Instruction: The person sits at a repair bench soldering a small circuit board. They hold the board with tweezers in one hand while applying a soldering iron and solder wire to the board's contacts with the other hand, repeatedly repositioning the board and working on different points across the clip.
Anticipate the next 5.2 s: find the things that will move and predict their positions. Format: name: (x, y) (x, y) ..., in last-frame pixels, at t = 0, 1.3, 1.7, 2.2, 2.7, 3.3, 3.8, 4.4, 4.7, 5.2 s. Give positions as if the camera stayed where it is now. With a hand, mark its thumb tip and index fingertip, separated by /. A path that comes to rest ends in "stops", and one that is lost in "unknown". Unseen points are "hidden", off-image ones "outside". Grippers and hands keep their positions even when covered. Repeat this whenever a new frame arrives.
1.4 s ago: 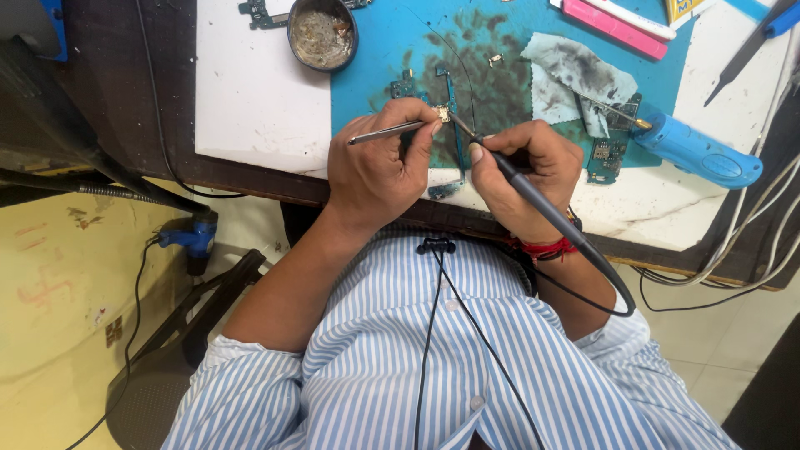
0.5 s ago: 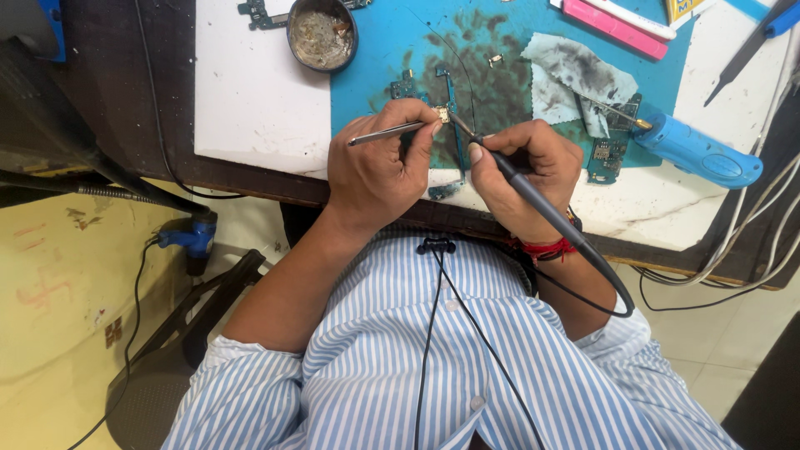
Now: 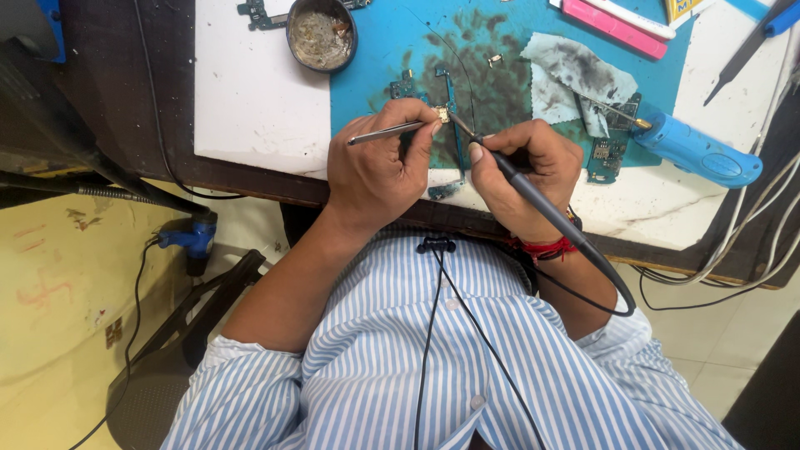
metal tweezers: (392, 130) (392, 130) (393, 131) (392, 131) (391, 129) (391, 129) (399, 89) (402, 96) (392, 127) (385, 149)
dark gray soldering iron: (531, 193) (532, 193) (533, 193) (533, 193) (534, 193) (535, 193) (543, 162) (536, 157) (520, 198) (522, 216)
teal circuit board with long narrow arm: (440, 122) (440, 123) (441, 123) (441, 122) (441, 122) (441, 122) (447, 94) (449, 96) (439, 120) (437, 136)
left hand: (435, 121)/(427, 120) (435, 121)/(427, 121) (437, 122)/(429, 120) (436, 121)/(428, 121) (437, 120)/(428, 119) (435, 119)/(427, 118) (437, 88)/(433, 85) (441, 93)/(433, 87) (431, 120)/(423, 115) (430, 136)/(420, 131)
right hand: (479, 144)/(493, 145) (479, 145)/(495, 146) (482, 146)/(497, 146) (481, 146)/(495, 147) (481, 145)/(496, 147) (480, 145)/(496, 148) (490, 112)/(503, 114) (489, 110)/(501, 103) (473, 153)/(488, 147) (469, 167)/(483, 163)

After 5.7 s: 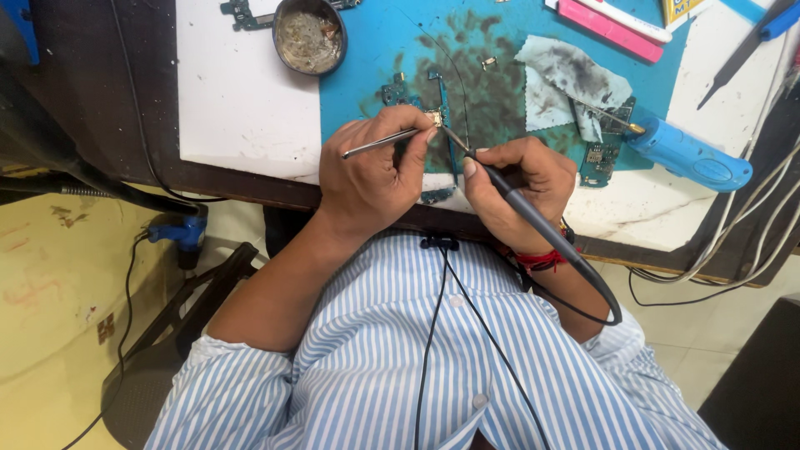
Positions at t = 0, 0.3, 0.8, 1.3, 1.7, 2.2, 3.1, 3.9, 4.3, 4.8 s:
right hand: (472, 161)/(486, 158) (470, 161)/(486, 158) (469, 161)/(484, 158) (471, 154)/(490, 151) (467, 147)/(483, 141) stops

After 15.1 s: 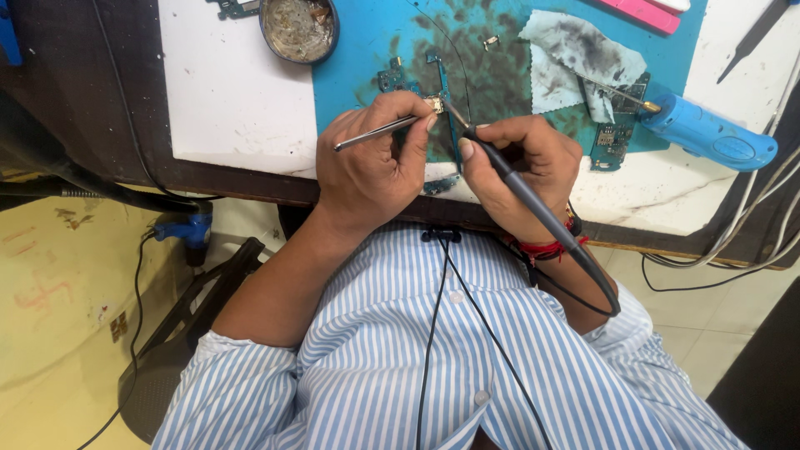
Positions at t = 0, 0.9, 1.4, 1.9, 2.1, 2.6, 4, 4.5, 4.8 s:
metal tweezers: (381, 130) (321, 108) (229, 137) (243, 131) (248, 130) (302, 128) (374, 183) stops
dark gray soldering iron: (521, 189) (474, 130) (432, 118) (445, 127) (451, 124) (480, 118) (531, 211) stops
teal circuit board with long narrow arm: (434, 114) (416, 93) (408, 84) (425, 63) (421, 64) (438, 78) (433, 126) stops
left hand: (431, 114)/(422, 109) (386, 92)/(367, 80) (282, 108)/(261, 97) (297, 104)/(277, 93) (305, 105)/(284, 94) (368, 113)/(350, 100) (422, 151)/(409, 147) stops
right hand: (470, 140)/(486, 132) (455, 91)/(446, 59) (384, 117)/(422, 52) (401, 121)/(432, 57) (421, 122)/(430, 62) (440, 118)/(462, 58) (470, 168)/(485, 165) stops

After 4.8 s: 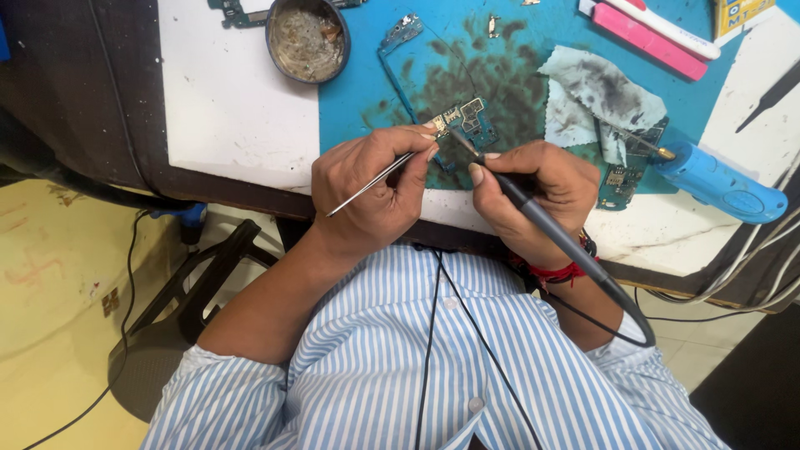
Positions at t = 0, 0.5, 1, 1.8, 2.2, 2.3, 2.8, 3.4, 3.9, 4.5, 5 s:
right hand: (478, 168)/(493, 162) (475, 170)/(490, 163) (474, 169)/(490, 163) (472, 165)/(487, 157) (474, 166)/(488, 156) (474, 165)/(488, 156) (488, 157)/(507, 148) (477, 165)/(495, 159) stops

